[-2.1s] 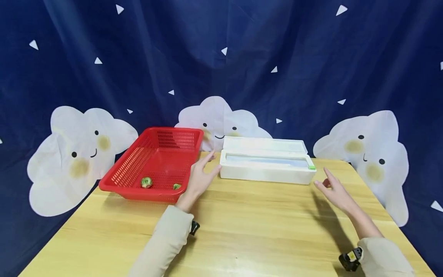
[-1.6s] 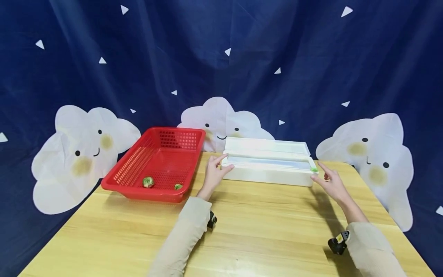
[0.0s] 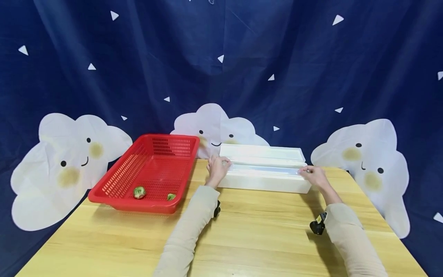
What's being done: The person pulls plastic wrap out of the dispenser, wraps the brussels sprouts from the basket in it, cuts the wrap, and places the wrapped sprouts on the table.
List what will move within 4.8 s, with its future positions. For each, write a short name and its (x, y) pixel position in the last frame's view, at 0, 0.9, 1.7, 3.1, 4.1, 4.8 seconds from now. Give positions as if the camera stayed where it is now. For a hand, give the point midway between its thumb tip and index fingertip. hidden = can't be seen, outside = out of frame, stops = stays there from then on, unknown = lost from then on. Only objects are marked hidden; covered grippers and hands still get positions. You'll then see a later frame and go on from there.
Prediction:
clear plastic wrap: (264, 169) (262, 169) (263, 163) (266, 157) (267, 154) (268, 150)
left hand: (231, 163) (228, 156) (227, 152) (226, 141) (226, 133) (227, 129)
right hand: (300, 171) (297, 173) (301, 163) (309, 148) (315, 140) (318, 134)

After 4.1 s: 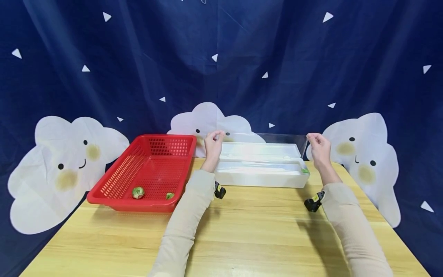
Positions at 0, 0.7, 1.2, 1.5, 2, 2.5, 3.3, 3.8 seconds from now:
clear plastic wrap: (262, 150) (263, 146) (264, 144) (265, 142) (265, 140) (266, 137) (269, 134) (270, 131)
left hand: (222, 132) (223, 127) (223, 122) (222, 118) (222, 115) (222, 110) (223, 103) (222, 99)
right hand: (309, 135) (312, 129) (314, 124) (316, 120) (319, 116) (323, 112) (330, 103) (337, 99)

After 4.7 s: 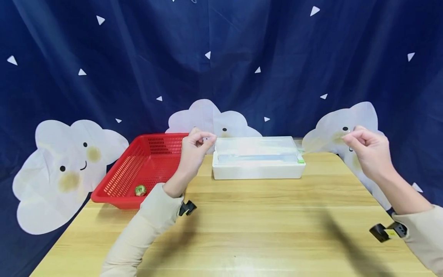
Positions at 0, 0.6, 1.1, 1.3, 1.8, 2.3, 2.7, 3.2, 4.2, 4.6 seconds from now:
clear plastic wrap: (270, 147) (270, 165) (270, 192) (271, 198) (267, 206) stops
left hand: (214, 136) (212, 170) (216, 218) (217, 235) (221, 257) (217, 266) (215, 267) (216, 267) (198, 242) (165, 188)
right hand: (344, 138) (350, 177) (344, 225) (338, 242) (326, 261) (325, 265) (330, 275) (319, 243) (313, 237) (312, 237)

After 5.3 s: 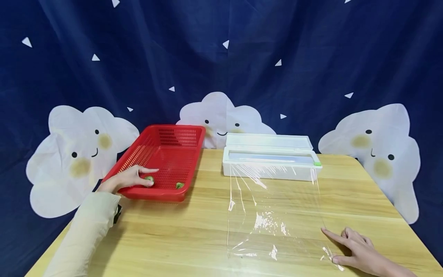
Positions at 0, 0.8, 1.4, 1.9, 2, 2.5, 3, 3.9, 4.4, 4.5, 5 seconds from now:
whole brussels sprout: (149, 181) (153, 172) (156, 167) (182, 158) (192, 160) (246, 196) (279, 225) (284, 232) stops
right hand: (326, 245) (326, 245) (326, 245) (325, 245) (326, 245) (326, 245) (325, 245) (326, 246) (334, 247) (334, 248) (336, 264)

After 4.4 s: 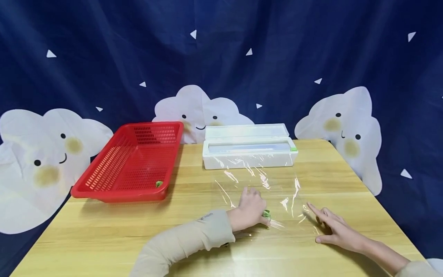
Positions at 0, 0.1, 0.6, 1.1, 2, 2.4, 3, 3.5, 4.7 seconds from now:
left hand: (263, 223) (262, 223) (227, 232) (210, 242) (209, 218) (208, 216) (208, 219) (211, 216) (258, 218)
right hand: (311, 225) (310, 226) (313, 240) (309, 243) (306, 220) (302, 220) (303, 221) (307, 216) (266, 218)

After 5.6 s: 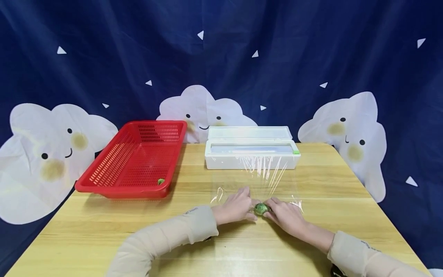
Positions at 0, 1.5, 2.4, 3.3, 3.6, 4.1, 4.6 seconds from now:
clear plastic wrap: (255, 189) (254, 184) (254, 181) (253, 178) (253, 177) (253, 176) (252, 174)
whole brussels sprout: (261, 209) (260, 201) (259, 195) (258, 189) (257, 187) (256, 184) (255, 182)
left hand: (259, 213) (254, 207) (256, 196) (255, 190) (255, 189) (254, 186) (253, 182)
right hand: (263, 211) (262, 204) (260, 198) (259, 188) (259, 186) (257, 188) (256, 183)

